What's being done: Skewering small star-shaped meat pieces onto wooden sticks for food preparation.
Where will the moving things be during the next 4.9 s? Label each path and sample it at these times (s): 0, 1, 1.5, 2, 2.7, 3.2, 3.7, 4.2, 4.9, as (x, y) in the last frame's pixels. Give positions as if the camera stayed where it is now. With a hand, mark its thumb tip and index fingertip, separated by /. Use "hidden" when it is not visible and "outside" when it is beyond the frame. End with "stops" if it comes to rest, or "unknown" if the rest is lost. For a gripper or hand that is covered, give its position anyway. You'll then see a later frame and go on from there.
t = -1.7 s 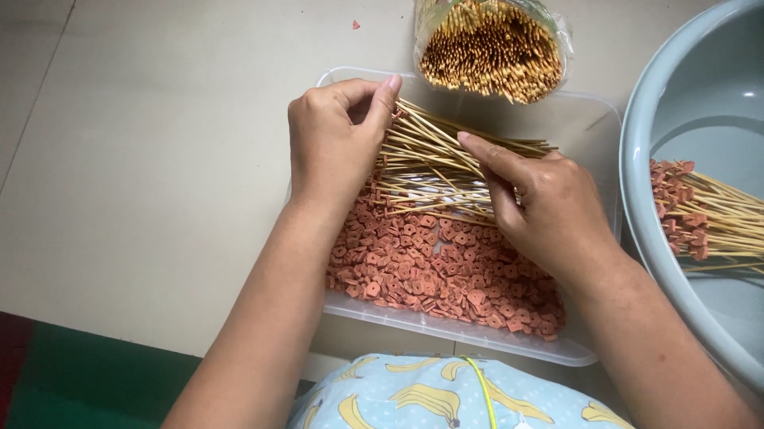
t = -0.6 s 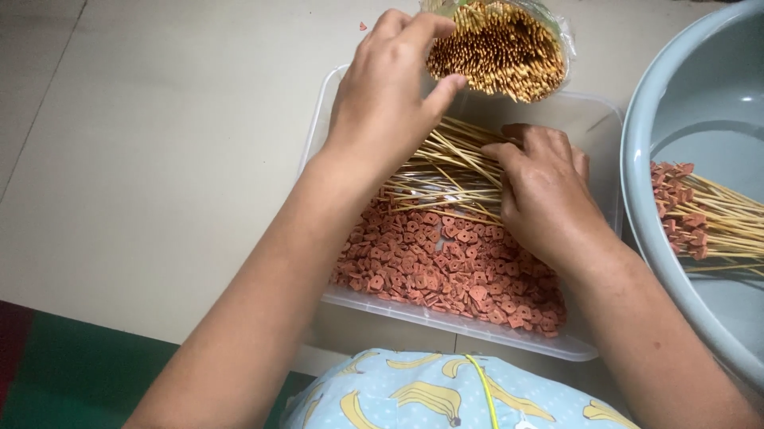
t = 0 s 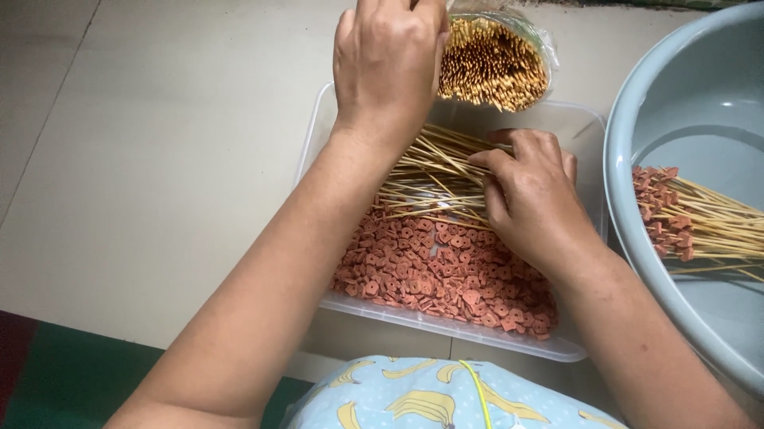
wooden skewer: hidden (426, 101) (437, 155) (430, 147) (427, 151) (430, 155) (430, 154) (430, 153) (431, 142)
left hand: (431, 24)/(436, 20) (351, 0)/outside (365, 112)/(379, 126) (476, 301)/(438, 272) (439, 283)/(429, 285) (435, 302)/(435, 294) (429, 302)/(440, 300) (460, 308)/(459, 305) (373, 129)/(380, 127)
right hand: (496, 185)/(477, 162) (498, 161)/(494, 118) (483, 188)/(467, 163) (487, 183)/(470, 159) (483, 187)/(465, 163) (483, 189)/(466, 165) (482, 189)/(468, 167) (483, 189)/(467, 165) (495, 195)/(449, 146)

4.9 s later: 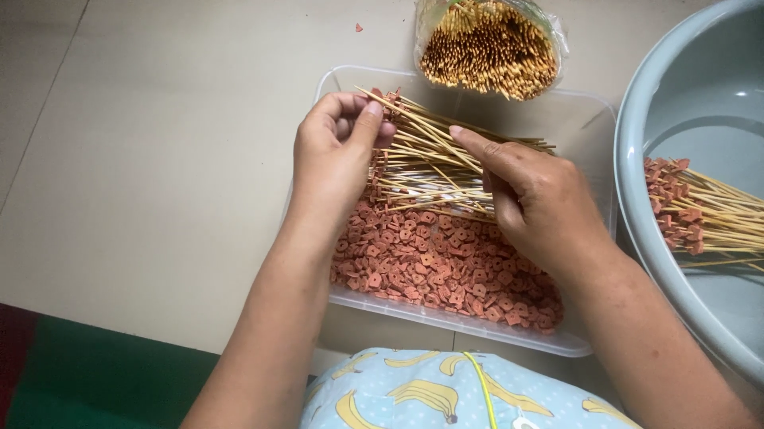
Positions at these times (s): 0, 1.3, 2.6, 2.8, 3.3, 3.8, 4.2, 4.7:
wooden skewer: (434, 127) (449, 139) hidden hidden hidden hidden hidden hidden
left hand: (373, 114)/(380, 112) (368, 116)/(367, 118) (479, 44)/(487, 3) (453, 24)/(463, 4) (459, 12)/(463, 2) outside outside (362, 79)/(379, 76)
right hand: (501, 182)/(453, 131) (507, 183)/(461, 135) (514, 162)/(494, 137) (509, 161)/(491, 137) (504, 159)/(490, 139) (506, 161)/(492, 142) (507, 150)/(506, 94) (492, 184)/(469, 141)

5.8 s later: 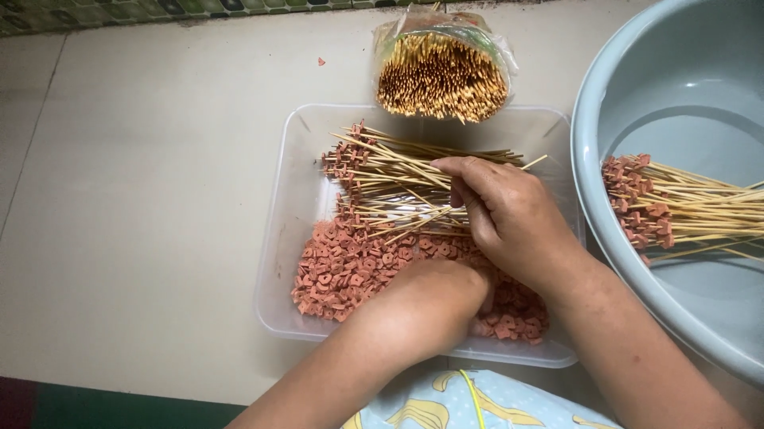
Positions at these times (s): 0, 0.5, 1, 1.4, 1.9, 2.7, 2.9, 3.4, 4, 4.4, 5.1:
wooden skewer: (418, 163) (416, 163) (404, 150) (412, 149) (417, 153) (424, 155) hidden hidden hidden hidden hidden
small star-shaped meat piece: hidden hidden hidden (344, 107) (355, 115) (359, 123) hidden hidden hidden hidden hidden
left hand: (472, 326)/(466, 320) (480, 309)/(471, 311) (355, 112)/(359, 101) (343, 116)/(346, 104) (348, 119)/(351, 101) (346, 132)/(350, 118) (348, 131)/(353, 119) (443, 113)/(447, 78) (460, 99)/(456, 108) (523, 26)/outside (386, 82)/(372, 73)
right hand: (468, 198)/(438, 162) (466, 198)/(436, 164) (460, 196)/(423, 152) (464, 196)/(424, 148) (466, 196)/(427, 152) (475, 186)/(457, 176) (476, 196)/(459, 165) (471, 204)/(459, 180) (465, 199)/(456, 174) (475, 175)/(461, 160) (467, 162)/(462, 146)

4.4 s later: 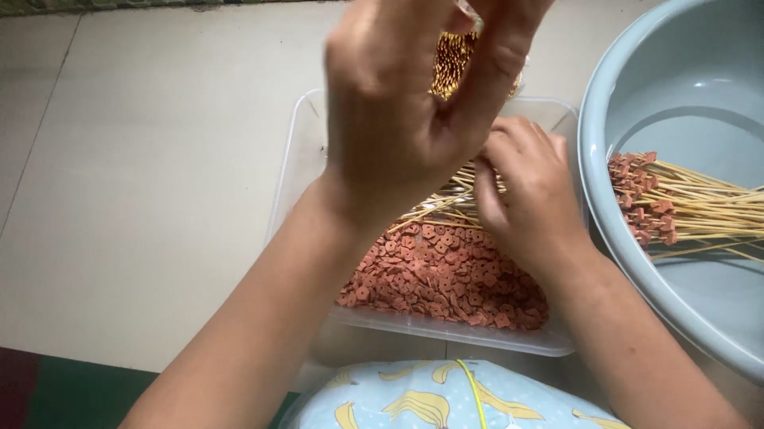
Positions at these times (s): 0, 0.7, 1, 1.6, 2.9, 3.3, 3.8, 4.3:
wooden skewer: hidden (453, 120) (440, 121) (434, 126) (431, 130) (431, 129) (441, 124) (433, 137)
left hand: (542, 11)/outside (403, 65)/(389, 56) (393, 108)/(411, 122) (459, 295)/(453, 260) (441, 294)/(465, 270) (459, 306)/(482, 293) (413, 126)/(419, 110) (376, 99)/(366, 79)
right hand: (484, 167)/(471, 150) (477, 153)/(473, 136) (480, 150)/(472, 136) (475, 156)/(466, 142) (474, 160)/(466, 145) (475, 159)/(466, 145) (482, 166)/(456, 125) (475, 180)/(440, 134)

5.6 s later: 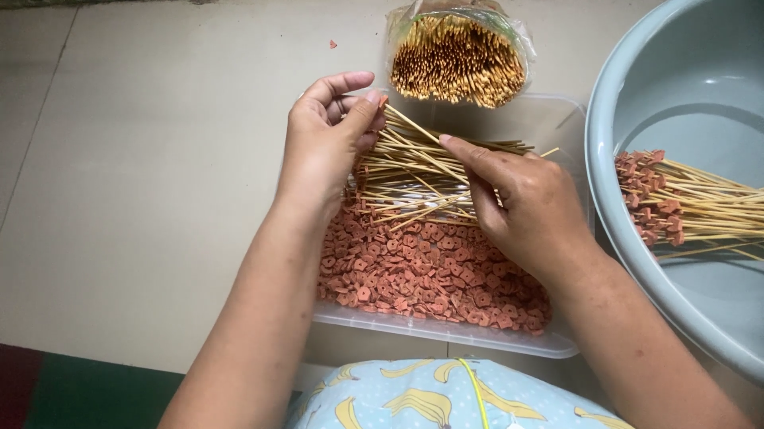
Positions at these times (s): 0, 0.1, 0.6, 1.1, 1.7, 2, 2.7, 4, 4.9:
wooden skewer: (439, 141) (439, 142) (427, 132) (430, 134) hidden hidden hidden hidden hidden
small star-shaped meat piece: (382, 101) (382, 103) (346, 94) hidden hidden hidden hidden hidden hidden
left hand: (375, 98)/(367, 80) (374, 99)/(365, 82) (340, 92)/(330, 73) (339, 94)/(338, 74) (419, 123)/(431, 79) (408, 118)/(408, 70) (394, 99)/(408, 89) (389, 81)/(403, 70) (564, 301)/(553, 307)
right hand: (482, 180)/(444, 140) (484, 181)/(443, 143) (487, 169)/(466, 131) (502, 183)/(473, 175) (493, 182)/(484, 163) (488, 175)/(477, 159) (483, 176)/(470, 159) (482, 178)/(469, 160) (475, 170)/(458, 162)

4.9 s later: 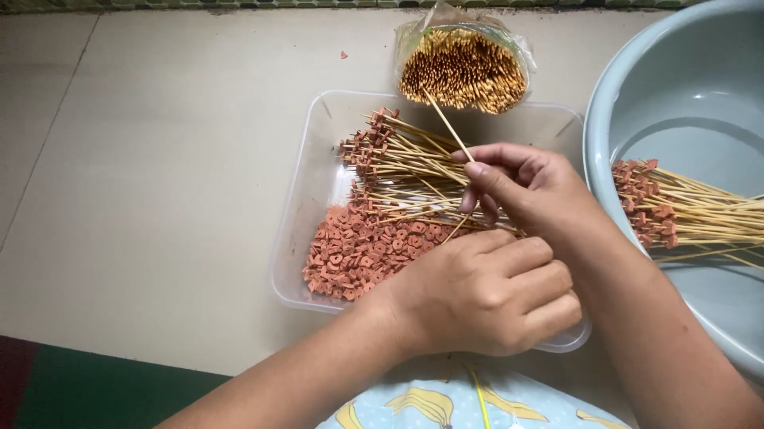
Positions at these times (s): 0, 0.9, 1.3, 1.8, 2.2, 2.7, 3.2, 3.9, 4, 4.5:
left hand: (558, 289)/(547, 293) (509, 322)/(485, 284) (493, 324)/(478, 301) (503, 306)/(494, 292) (500, 303)/(494, 296) (495, 293)/(495, 284) (502, 290)/(493, 279) (430, 155)/(434, 145) (423, 141)/(428, 129) (395, 115)/(395, 100)
right hand: (476, 168)/(460, 161) (480, 165)/(461, 164) (467, 187)/(458, 193) (479, 170)/(466, 180) (484, 170)/(471, 179) (475, 179)/(467, 180) (472, 180)/(465, 178) (482, 176)/(466, 164) (484, 176)/(464, 158) (486, 182)/(460, 150)

